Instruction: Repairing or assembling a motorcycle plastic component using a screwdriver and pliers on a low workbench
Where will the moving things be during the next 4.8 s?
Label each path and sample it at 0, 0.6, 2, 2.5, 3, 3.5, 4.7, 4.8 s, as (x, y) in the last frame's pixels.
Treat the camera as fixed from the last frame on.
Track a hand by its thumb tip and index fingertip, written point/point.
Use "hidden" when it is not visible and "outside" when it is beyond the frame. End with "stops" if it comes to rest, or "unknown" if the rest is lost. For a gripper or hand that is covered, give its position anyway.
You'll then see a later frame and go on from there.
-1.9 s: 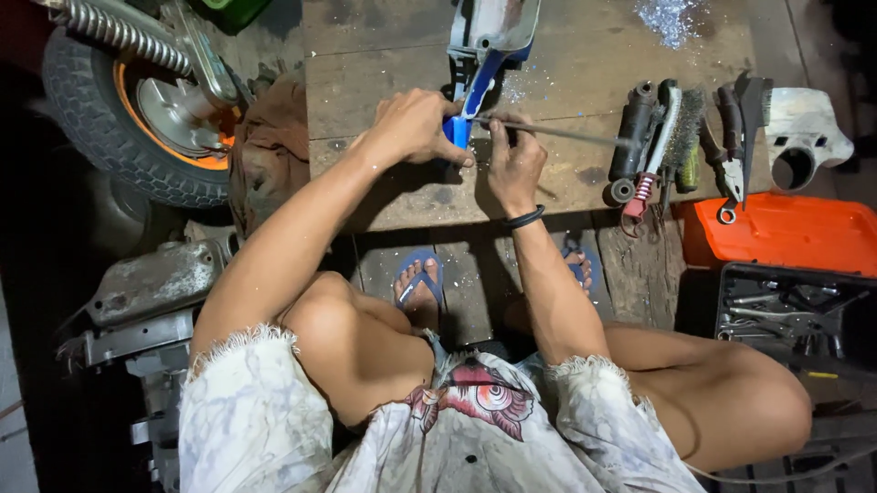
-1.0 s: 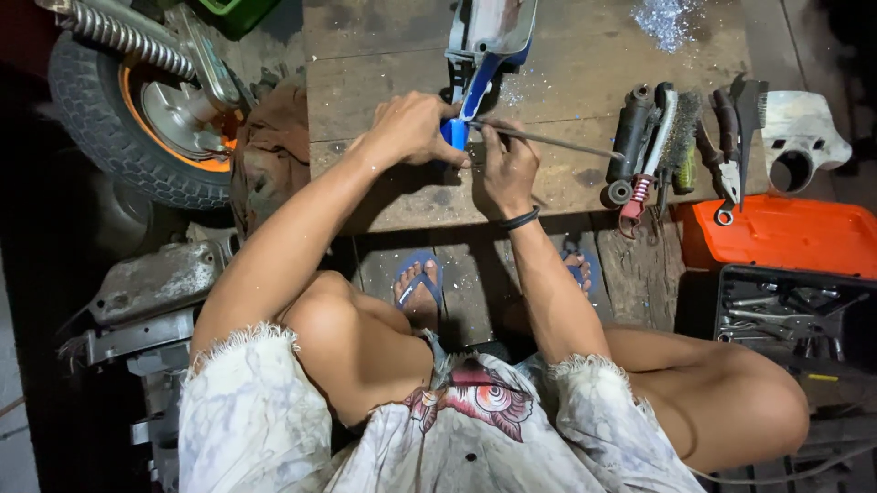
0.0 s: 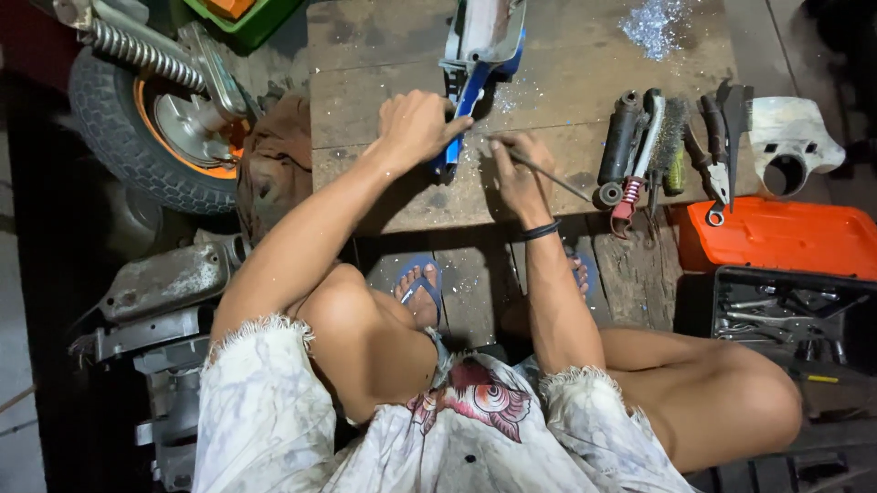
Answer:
long thin metal file: (540, 170) (523, 177) (553, 166) (542, 146) (536, 146) (541, 157) (532, 158) (526, 157)
left hand: (472, 121)/(446, 123) (482, 78)/(475, 47) (470, 130)/(461, 84) (460, 163)/(456, 109) (460, 164)/(455, 105) (460, 163)/(452, 107) (459, 161)/(451, 98) (461, 162)/(452, 98)
right hand: (494, 141)/(493, 139) (500, 151)/(500, 139) (519, 136)/(518, 127) (501, 124)/(498, 132) (492, 124)/(486, 129) (501, 127)/(496, 130) (495, 127)/(489, 134) (487, 127)/(480, 130)

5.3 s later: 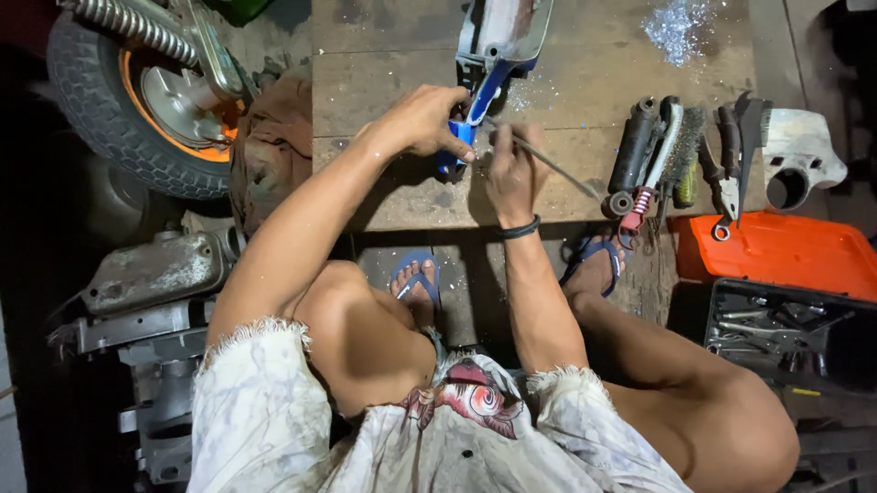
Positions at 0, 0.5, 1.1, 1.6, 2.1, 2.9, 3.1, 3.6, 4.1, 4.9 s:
right hand: (506, 126)/(500, 138) (507, 121)/(502, 130) (509, 116)/(505, 130) (518, 115)/(512, 119) (518, 132)/(519, 128) (514, 128)/(515, 126) (518, 129)/(513, 123) (517, 132)/(509, 129) (511, 131)/(508, 129) (498, 125)/(493, 126)

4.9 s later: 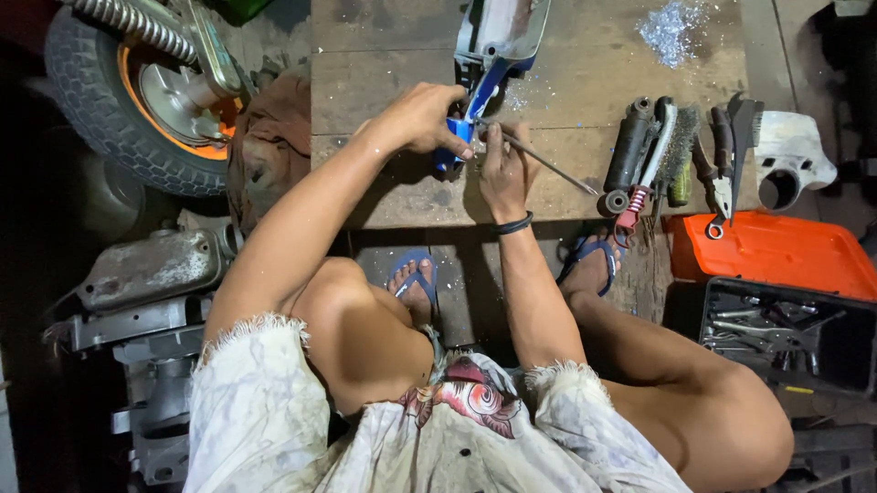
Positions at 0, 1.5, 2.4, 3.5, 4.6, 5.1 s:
long thin metal file: (537, 156) (518, 171) (507, 184) (532, 170) (546, 160) (530, 164)
left hand: (471, 160)/(466, 97) (469, 161)/(465, 95) (470, 161)/(467, 99) (471, 167)/(463, 107) (468, 170)/(460, 116) (468, 168)/(462, 108)
right hand: (495, 125)/(490, 127) (488, 133)/(485, 134) (493, 143)/(494, 137) (527, 134)/(528, 110) (505, 125)/(505, 131) (491, 130)/(491, 135)

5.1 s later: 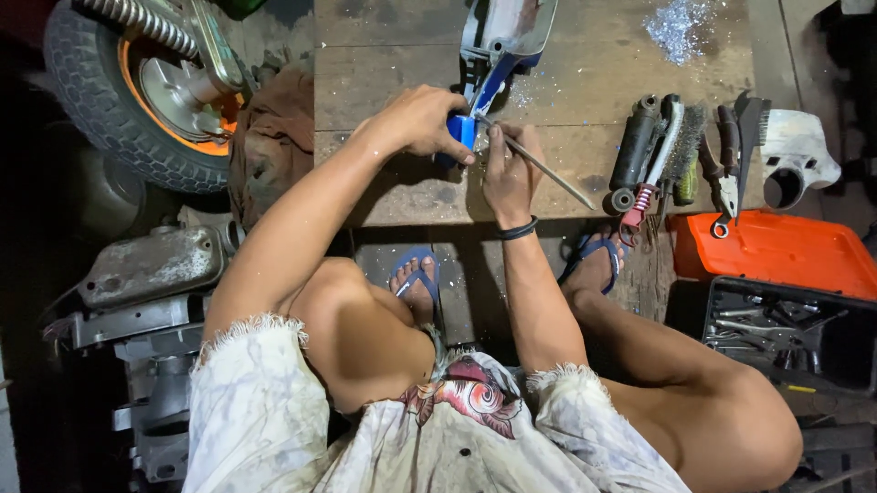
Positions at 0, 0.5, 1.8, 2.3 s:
right hand: (497, 128)/(496, 132) (518, 126)/(517, 125) (517, 122)/(514, 122) (512, 122)/(511, 121)

